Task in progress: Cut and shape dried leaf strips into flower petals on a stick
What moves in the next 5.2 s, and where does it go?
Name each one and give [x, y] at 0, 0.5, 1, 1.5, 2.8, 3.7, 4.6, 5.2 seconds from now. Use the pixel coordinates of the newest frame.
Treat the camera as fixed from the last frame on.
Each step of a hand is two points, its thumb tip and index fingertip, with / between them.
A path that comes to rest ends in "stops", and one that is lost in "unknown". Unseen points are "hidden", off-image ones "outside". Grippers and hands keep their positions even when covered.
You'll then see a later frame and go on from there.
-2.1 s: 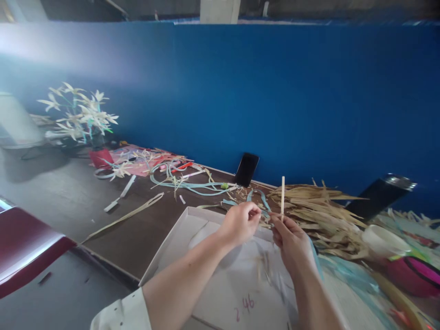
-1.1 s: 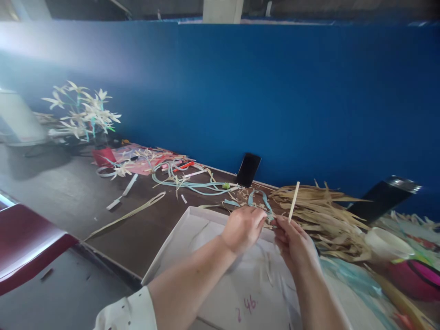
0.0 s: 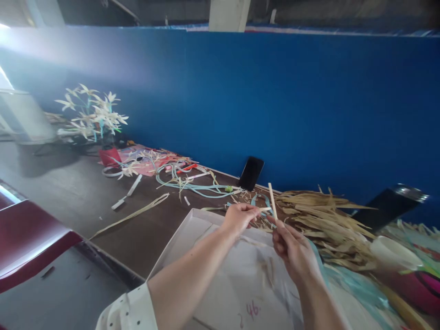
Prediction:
pale flat stick: [273, 202] [263, 204] [260, 209] [258, 205] [257, 209] [256, 206] [259, 206] [316, 201]
small dried leaf strip: [263, 210] [270, 214] [270, 217] [270, 218] [261, 221] [262, 222] [263, 222] [261, 239]
left hand: [263, 208]/[261, 212] [267, 220]/[266, 223] [265, 223]/[265, 226] [266, 221]/[264, 230] [262, 221]/[262, 229] [262, 219]/[262, 229] [261, 220]/[260, 229] [253, 235]/[246, 241]
right hand: [277, 223]/[269, 217] [271, 225]/[267, 217] [270, 229]/[264, 220] [269, 227]/[263, 219] [268, 227]/[262, 216] [266, 226]/[259, 218] [270, 224]/[266, 217] [311, 221]/[312, 213]

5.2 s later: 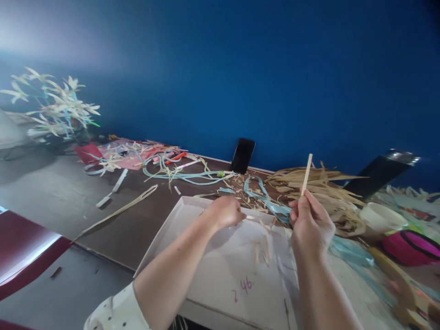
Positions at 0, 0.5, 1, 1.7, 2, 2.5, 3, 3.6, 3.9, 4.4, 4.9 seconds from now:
pale flat stick: [307, 175] [316, 177] [307, 177] [298, 176] [295, 176] [273, 179] [265, 182] [252, 188] [259, 184] [252, 186] [245, 188]
small dried leaf strip: [253, 219] [265, 220] [268, 221] [272, 222] [272, 222] hidden hidden hidden hidden hidden hidden
small dried leaf strip: hidden hidden hidden [255, 246] [253, 236] [250, 220] [258, 199] [257, 208] [258, 202] [257, 204] [255, 206]
left hand: [245, 216]/[238, 223] [258, 221]/[264, 222] [261, 222]/[262, 223] [250, 238]/[250, 238] [243, 242]/[247, 241] [253, 211]/[253, 210] [260, 201]/[256, 202] [257, 206]/[260, 204] [256, 196]/[259, 202] [258, 201]/[258, 204] [253, 204]/[252, 210]
right hand: [302, 196]/[303, 188] [308, 197]/[305, 190] [302, 196]/[298, 190] [295, 196]/[292, 190] [293, 196]/[289, 190] [277, 199]/[272, 193] [271, 204]/[263, 196] [264, 209]/[257, 199] [268, 203]/[264, 197] [262, 205]/[257, 199] [259, 205]/[255, 198]

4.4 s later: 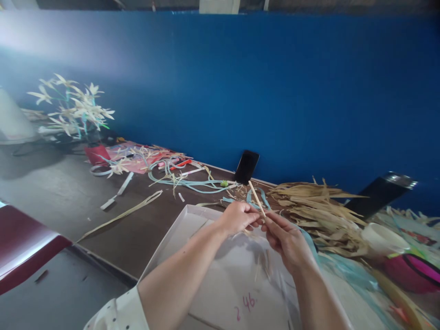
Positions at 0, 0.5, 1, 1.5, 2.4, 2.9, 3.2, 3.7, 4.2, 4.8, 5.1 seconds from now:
pale flat stick: [257, 199] [250, 200] [253, 199] [251, 198] [253, 199] [276, 196] [251, 203] [265, 197] [251, 204] [291, 199] [297, 196]
small dried leaf strip: [261, 217] [259, 218] [259, 216] [258, 216] [259, 215] [259, 210] [259, 217] [263, 214] [257, 216] [257, 224] [248, 234]
left hand: [263, 214]/[263, 217] [257, 217]/[256, 223] [262, 215]/[259, 220] [258, 216]/[258, 222] [258, 213]/[256, 220] [257, 212]/[256, 218] [255, 216]/[258, 219] [258, 217]/[257, 221] [258, 215]/[258, 218] [256, 223]/[254, 226] [244, 227]/[242, 234]
right hand: [267, 219]/[261, 211] [263, 219]/[260, 210] [266, 219]/[263, 212] [267, 221]/[262, 209] [262, 217]/[257, 211] [281, 215]/[278, 205] [264, 222]/[258, 210] [274, 215]/[273, 208] [264, 221]/[257, 211] [290, 215]/[292, 208] [294, 214]/[298, 207]

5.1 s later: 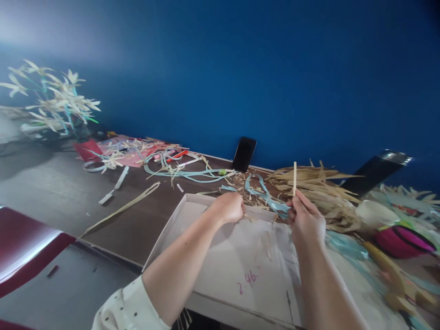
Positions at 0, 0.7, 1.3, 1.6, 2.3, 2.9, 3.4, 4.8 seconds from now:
pale flat stick: [295, 179] [292, 177] [283, 179] [275, 180] [262, 190] [263, 182] [255, 185] [274, 180]
small dried leaf strip: [263, 246] [261, 244] [258, 218] [262, 198] [263, 206] [263, 200] [262, 205] [264, 194]
left hand: [243, 212]/[242, 218] [263, 249]/[256, 243] [262, 219]/[259, 219] [264, 202]/[258, 202] [261, 202]/[266, 201] [264, 197]/[267, 204] [263, 201]/[263, 208] [257, 197]/[258, 204]
right hand: [292, 196]/[295, 189] [292, 194]/[289, 190] [285, 196]/[282, 190] [280, 197]/[274, 192] [273, 209]/[262, 195] [274, 202]/[266, 196] [265, 203]/[258, 196] [278, 196]/[279, 189]

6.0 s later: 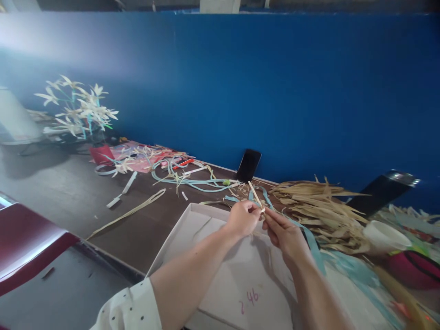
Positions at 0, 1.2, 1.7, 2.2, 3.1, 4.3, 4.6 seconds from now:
pale flat stick: [256, 196] [296, 196] [299, 193] [295, 192] [289, 192] [275, 194] [274, 195]
small dried leaf strip: [263, 213] [258, 218] [248, 224] hidden hidden [257, 232] [257, 232]
small dried leaf strip: [269, 259] [269, 259] [269, 259] [269, 259] [267, 251] [272, 212] [272, 218]
left hand: [261, 208]/[260, 217] [252, 221]/[254, 225] [252, 221]/[242, 225] [269, 250]/[272, 252] [263, 250]/[264, 248] [270, 216]/[265, 216] [271, 216]/[269, 218]
right hand: [266, 215]/[261, 207] [294, 212]/[296, 205] [298, 210]/[299, 203] [295, 210]/[293, 203] [290, 210]/[287, 204] [281, 214]/[276, 207] [279, 217]/[272, 211]

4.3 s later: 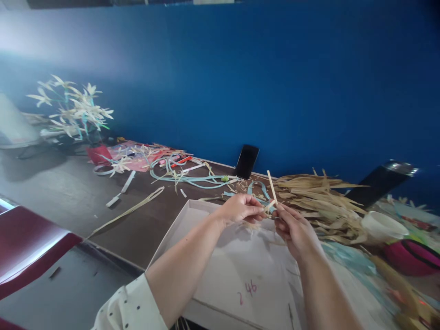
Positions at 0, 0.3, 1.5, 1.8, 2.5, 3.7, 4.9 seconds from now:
pale flat stick: [272, 188] [271, 189] [275, 188] [277, 187] [281, 188] [259, 191] [253, 191]
small dried leaf strip: [269, 206] [269, 212] [272, 207] [271, 209] [273, 205] [267, 195] [268, 206]
left hand: [266, 210]/[263, 210] [268, 210]/[266, 211] [270, 211]/[266, 209] [270, 213]/[266, 212] [271, 218]/[268, 209] [259, 198]/[259, 201] [264, 206]/[263, 215]
right hand: [278, 207]/[273, 201] [276, 211]/[269, 205] [274, 209]/[274, 213] [275, 209]/[275, 213] [276, 207]/[277, 214] [268, 208]/[263, 213] [267, 210]/[259, 203]

